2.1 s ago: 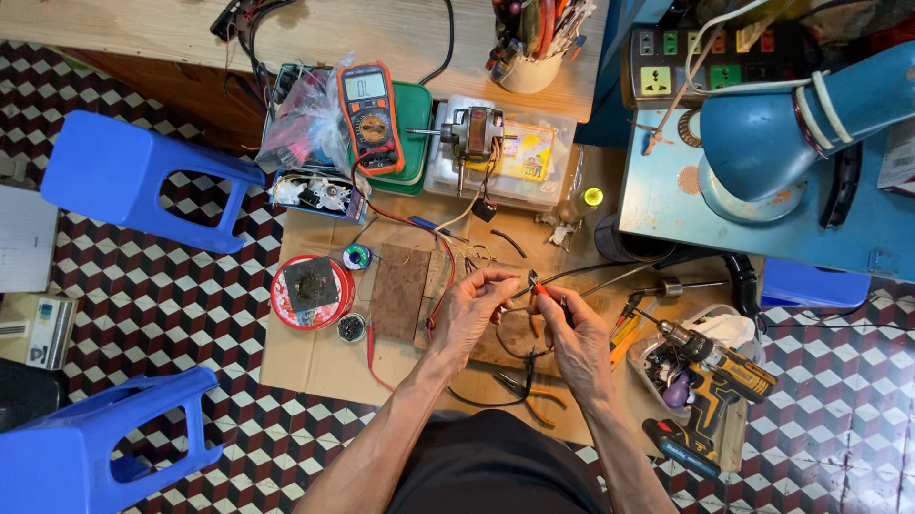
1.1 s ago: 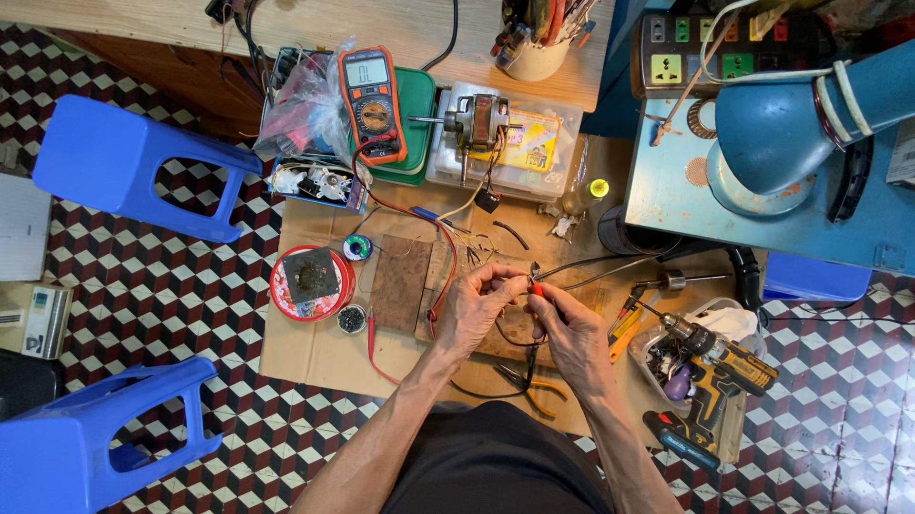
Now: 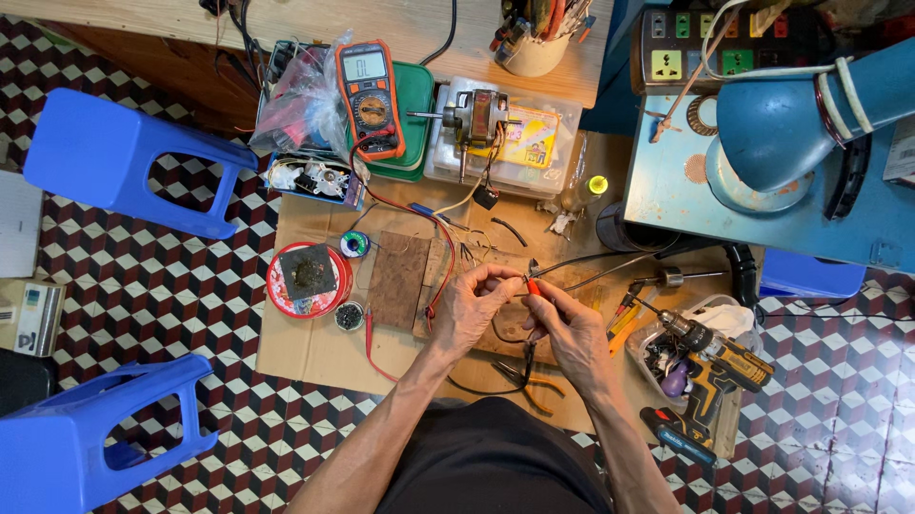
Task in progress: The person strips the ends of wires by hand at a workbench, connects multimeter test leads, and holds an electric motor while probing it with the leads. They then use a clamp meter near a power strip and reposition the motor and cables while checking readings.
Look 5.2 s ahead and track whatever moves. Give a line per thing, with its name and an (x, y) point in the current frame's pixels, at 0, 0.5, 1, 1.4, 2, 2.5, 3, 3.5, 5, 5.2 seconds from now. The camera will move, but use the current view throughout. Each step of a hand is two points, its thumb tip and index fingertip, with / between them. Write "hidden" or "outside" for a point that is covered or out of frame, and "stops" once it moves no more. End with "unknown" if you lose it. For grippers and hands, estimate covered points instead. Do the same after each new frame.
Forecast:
red multimeter test probe: (369, 333) (369, 333) (369, 333) (369, 333) (369, 333) (369, 333) (369, 333) (369, 333) (369, 333) (359, 316)
red alligator clip: (533, 287) (542, 271) (541, 277) (535, 277) (532, 279) (532, 280) (531, 280) (529, 283) (347, 292) (347, 292)
thin white lead wire: (515, 278) (516, 261) (512, 264) (515, 266) hidden hidden hidden hidden (360, 249) (360, 249)
left hand: (516, 282)/(518, 278) (503, 274)/(505, 267) (521, 286)/(522, 276) (522, 292)/(521, 284) (521, 293)/(522, 287) (521, 294)/(522, 288) (519, 294)/(520, 287) (518, 297)/(519, 289) (353, 304)/(355, 291) (386, 327)/(375, 321)
right hand: (537, 302)/(530, 285) (576, 298)/(566, 294) (544, 303)/(546, 281) (545, 308)/(544, 292) (533, 316)/(530, 302) (533, 314)/(528, 303) (532, 313)/(526, 305) (531, 316)/(525, 306) (752, 445)/(713, 439) (719, 418)/(686, 421)

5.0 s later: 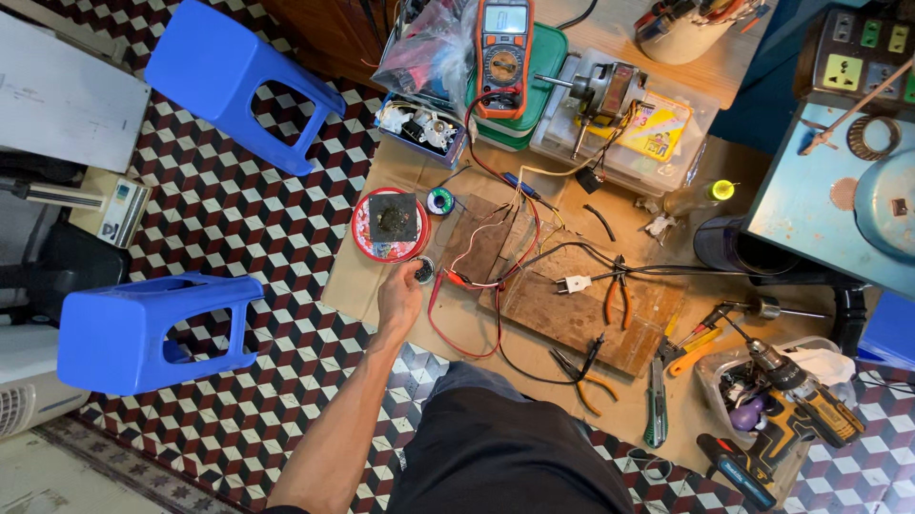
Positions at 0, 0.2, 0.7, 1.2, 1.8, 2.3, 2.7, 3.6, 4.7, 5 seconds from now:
red multimeter test probe: (435, 291) (436, 294) (490, 336) (476, 334) (456, 331) stops
black power cord with white plug: (575, 284) (575, 284) (575, 284) (585, 291) (737, 402) (882, 233) (824, 177) (887, 38) (863, 53) (826, 59)
left hand: (415, 277)/(419, 264) (440, 306)/(430, 297) (504, 358)/(492, 350) (573, 295)/(579, 284) (627, 366)/(620, 360) (743, 349)/(752, 312) (707, 226)/(748, 190) (785, 82)/(795, 71) (776, 101)/(779, 93) (765, 100)/(788, 85)
right hand: outside (840, 507)/(794, 497) (641, 403)/(630, 416) (620, 434)/(621, 426) (636, 382)/(651, 347) (752, 260)/(778, 240) (736, 203)/(749, 201) (731, 272)/(725, 255) (720, 280)/(725, 268) (708, 280)/(751, 265)

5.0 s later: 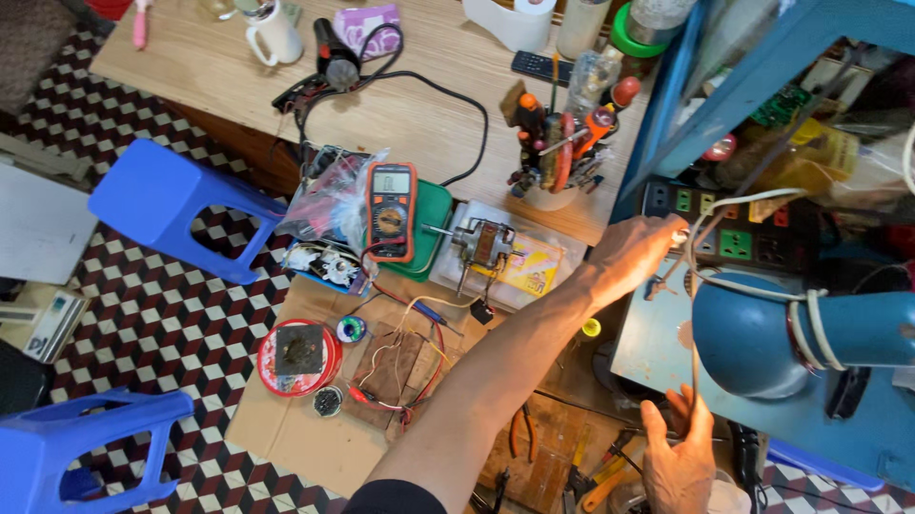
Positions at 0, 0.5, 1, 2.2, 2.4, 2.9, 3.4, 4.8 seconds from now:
electric motor with metal shaft: (485, 243) (485, 243) (485, 243) (485, 243) (485, 243) (485, 243) (513, 261) (506, 347)
left hand: (667, 240)/(683, 229) (622, 330)/(618, 275) (495, 462)/(496, 428) (443, 342)/(443, 308) (442, 343)/(443, 315) (439, 350)/(440, 329) (512, 316)/(518, 241) (477, 377)/(510, 348)
right hand: (646, 405)/(686, 387) (657, 401)/(723, 383) (590, 424)/(629, 394) (652, 458)/(701, 435) (650, 456)/(700, 435) (642, 463)/(694, 442) (630, 451)/(685, 434) (497, 396)/(570, 327)

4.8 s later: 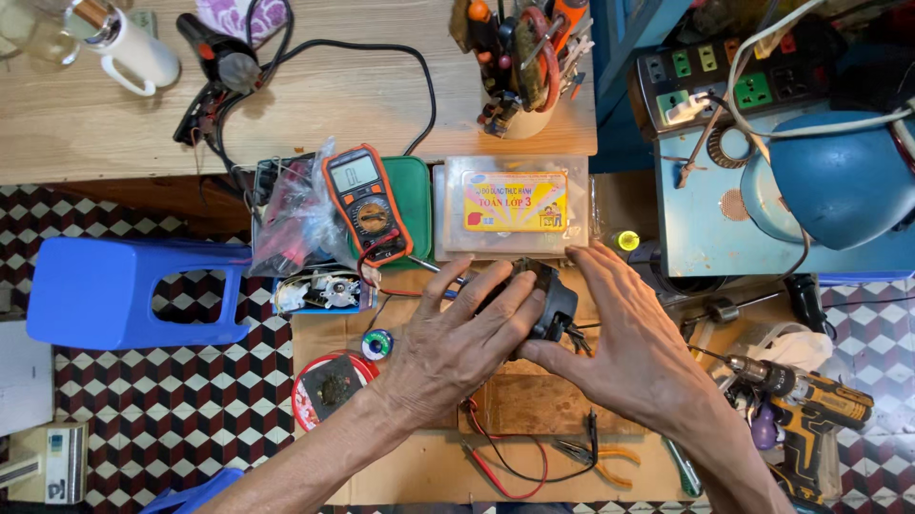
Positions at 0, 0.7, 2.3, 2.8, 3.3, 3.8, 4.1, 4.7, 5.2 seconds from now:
electric motor with metal shaft: (535, 298) (576, 319) hidden hidden outside outside outside outside outside
left hand: (507, 339)/(531, 295) (458, 371)/(425, 313) (434, 502)/(420, 502) (443, 510)/(429, 507) (421, 513)/(450, 441) (475, 437)/(507, 371) (484, 404)/(511, 352) (500, 382)/(518, 354) (505, 379)/(522, 358)
right hand: (535, 349)/(581, 246) (580, 350)/(638, 254) unknown

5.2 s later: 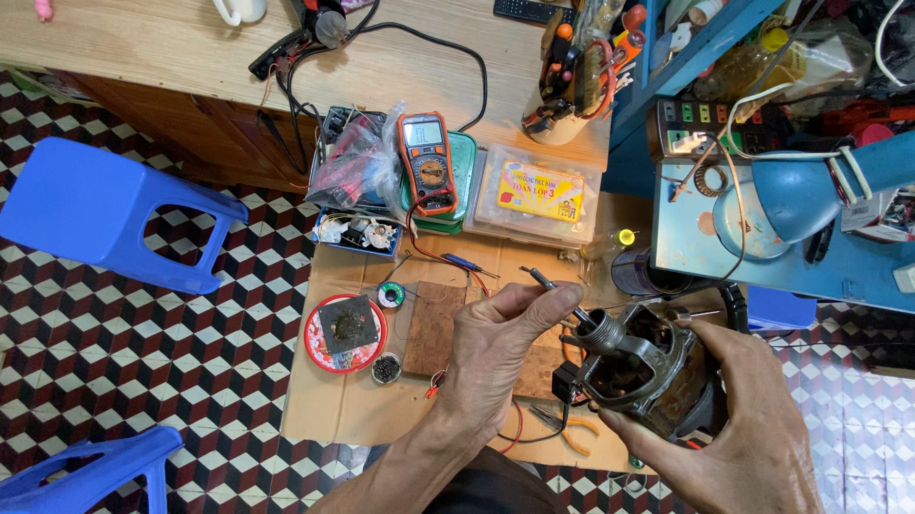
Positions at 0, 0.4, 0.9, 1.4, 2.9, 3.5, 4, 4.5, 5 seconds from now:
electric motor with metal shaft: (646, 368) (648, 371) (658, 374) (662, 378) (686, 391) (666, 385) (656, 386) (640, 380) (647, 380)
left hand: (567, 301)/(571, 298) (569, 302)/(574, 299) (574, 302)/(580, 301) (572, 306)/(580, 289) (599, 342)/(602, 319) (576, 319)/(584, 311) (575, 312)/(583, 314) (563, 310)/(571, 314) (542, 307)/(554, 293)
right hand: (610, 416)/(683, 323) (613, 418)/(684, 327) (620, 422)/(697, 328) (622, 424)/(701, 328) (644, 435)/(724, 337) (627, 425)/(706, 330) (620, 431)/(697, 332) (607, 426)/(676, 337) (624, 429)/(675, 340)

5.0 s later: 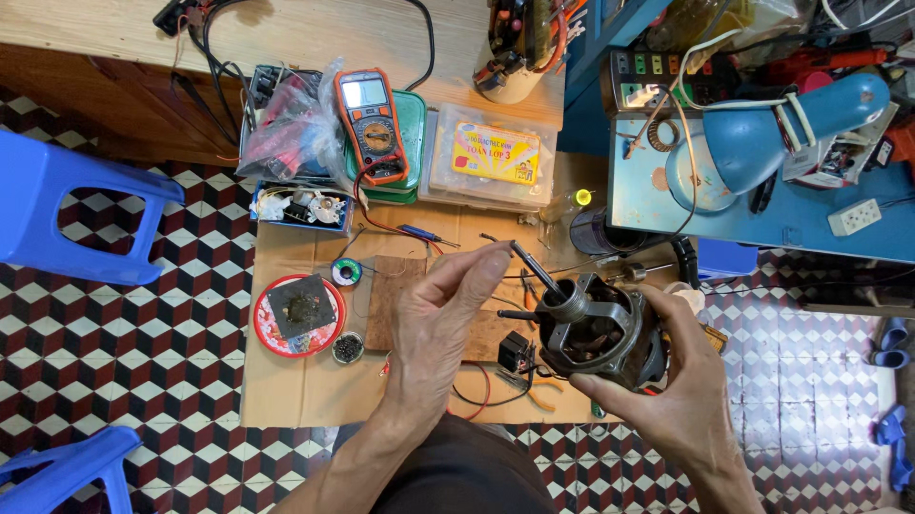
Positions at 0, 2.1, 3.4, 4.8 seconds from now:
electric motor with metal shaft: (602, 333) (670, 291) (590, 285) (536, 306)
black power cord with white plug: (642, 96) (642, 96) (642, 96) (602, 120)
left hand: (493, 268)/(507, 253) (359, 248)/(394, 241) (420, 269)/(427, 268) (594, 119)/(598, 103)
right hand: (581, 383)/(628, 292) (628, 326)/(683, 239) (576, 303)/(619, 258) (522, 331)/(557, 286)

